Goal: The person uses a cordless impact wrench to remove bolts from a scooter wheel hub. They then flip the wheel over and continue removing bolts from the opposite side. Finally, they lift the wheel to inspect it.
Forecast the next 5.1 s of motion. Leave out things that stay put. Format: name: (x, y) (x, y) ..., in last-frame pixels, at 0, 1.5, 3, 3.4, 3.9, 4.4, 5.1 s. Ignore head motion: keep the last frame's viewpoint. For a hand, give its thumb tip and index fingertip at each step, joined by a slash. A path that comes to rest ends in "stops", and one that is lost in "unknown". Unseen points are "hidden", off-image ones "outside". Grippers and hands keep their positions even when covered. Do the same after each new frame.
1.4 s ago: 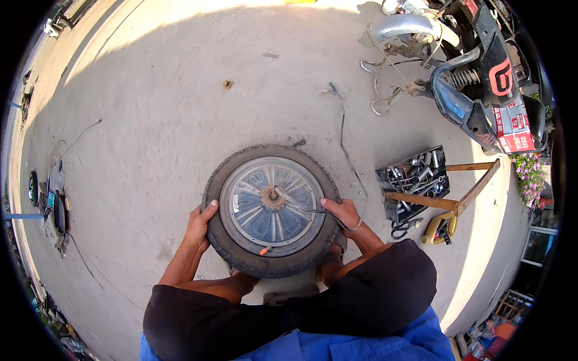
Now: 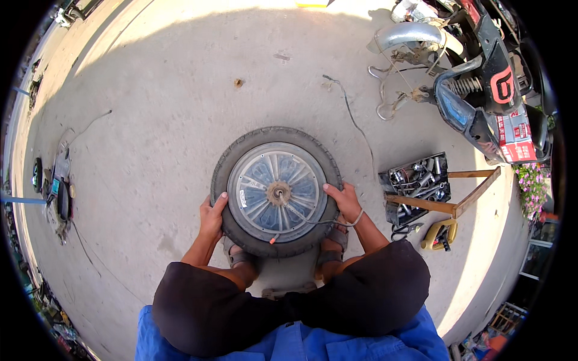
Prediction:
scooter wheel with hub motor and cable: (277, 192) (288, 200) (283, 171) (283, 153) (280, 182) (281, 181) (280, 187)
left hand: (225, 193)/(227, 191) (211, 184)/(230, 183) (199, 137)/(221, 149) (194, 145)/(216, 141) (209, 164)/(227, 174) (209, 163)/(227, 176) (210, 167)/(227, 180)
right hand: (325, 186)/(323, 182) (323, 137)/(336, 136) (333, 198)/(346, 143) (332, 175)/(344, 137) (326, 168)/(328, 165) stops

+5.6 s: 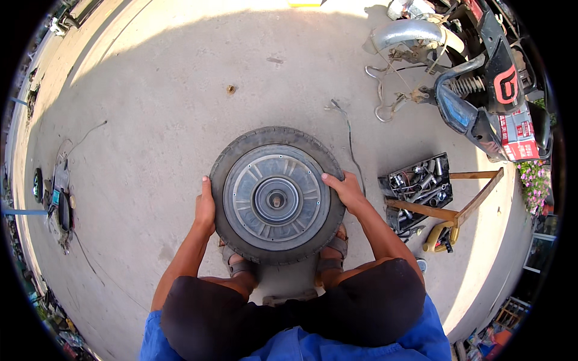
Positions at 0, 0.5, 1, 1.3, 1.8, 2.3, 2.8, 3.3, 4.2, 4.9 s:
scooter wheel with hub motor and cable: (277, 196) (278, 193) (278, 191) (282, 193) (289, 198) (280, 191) (279, 187) (275, 179) stops
left hand: (203, 174)/(224, 183) (205, 175)/(223, 187) (214, 170)/(226, 182) (229, 167)/(228, 186) (232, 154)/(239, 184) (220, 169)/(227, 184) (217, 173)/(225, 185) (210, 168)/(220, 178) (202, 165)/(217, 175) (204, 168)/(219, 178)
right hand: (324, 173)/(326, 171) (322, 173)/(324, 173) (324, 170)/(326, 171) (335, 173)/(329, 182) (332, 182)/(318, 190) (327, 166)/(332, 170) (325, 163)/(330, 167) (320, 159)/(329, 163) stops

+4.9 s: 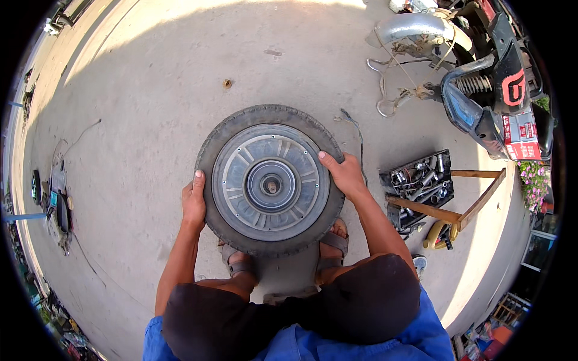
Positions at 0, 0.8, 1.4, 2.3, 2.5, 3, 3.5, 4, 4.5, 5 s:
scooter wheel with hub motor and cable: (270, 180) (270, 180) (272, 180) (273, 179) (273, 187) (286, 173) (292, 172) (280, 192) (261, 186) (264, 185)
left hand: (198, 170)/(215, 179) (201, 167)/(215, 175) (207, 166)/(216, 176) (172, 188)/(196, 187) (178, 186)/(199, 188) (204, 174)/(221, 175) (220, 164)/(222, 177) (213, 178)/(215, 188) (186, 166)/(195, 179) (257, 218)/(245, 206)
right hand: (319, 155)/(327, 161) (318, 157)/(325, 162) (318, 160)/(323, 161) (332, 190)/(338, 157) (329, 192)/(336, 157) (340, 182)/(340, 158) (362, 174)/(356, 149) (355, 108)/(354, 80) (256, 155)/(261, 132) (247, 135)/(253, 120)

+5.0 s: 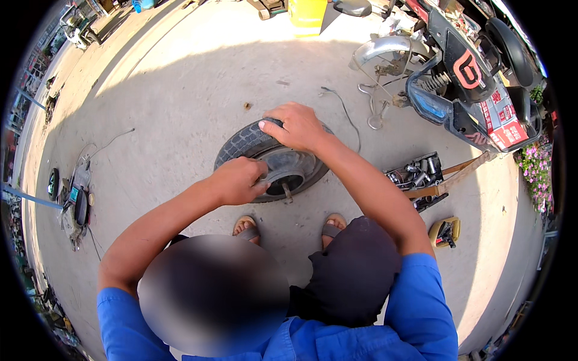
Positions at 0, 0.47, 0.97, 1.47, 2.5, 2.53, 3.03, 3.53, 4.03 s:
scooter wheel with hub motor and cable: (274, 162) (273, 161) (272, 165) (273, 166) (271, 160) (271, 160) (266, 153) (266, 153) (279, 156)
cordless impact wrench: hidden hidden hidden hidden (387, 289) (387, 289) (377, 289) (389, 301) (408, 311)
left hand: (268, 186)/(259, 179) (280, 170)/(285, 185) (261, 174)/(272, 172) (274, 186)/(267, 162) (258, 170)/(253, 147) (256, 170)/(250, 146) (248, 160)/(241, 134) (250, 157)/(244, 132) (258, 158)/(255, 137)
right hand: (264, 126)/(268, 120) (256, 124)/(263, 120) (252, 137)/(256, 127) (252, 134)/(257, 125) (369, 240)/(371, 234) (374, 251)/(376, 247) (373, 283)/(375, 291) (386, 293)/(387, 295) (410, 309)/(407, 308)

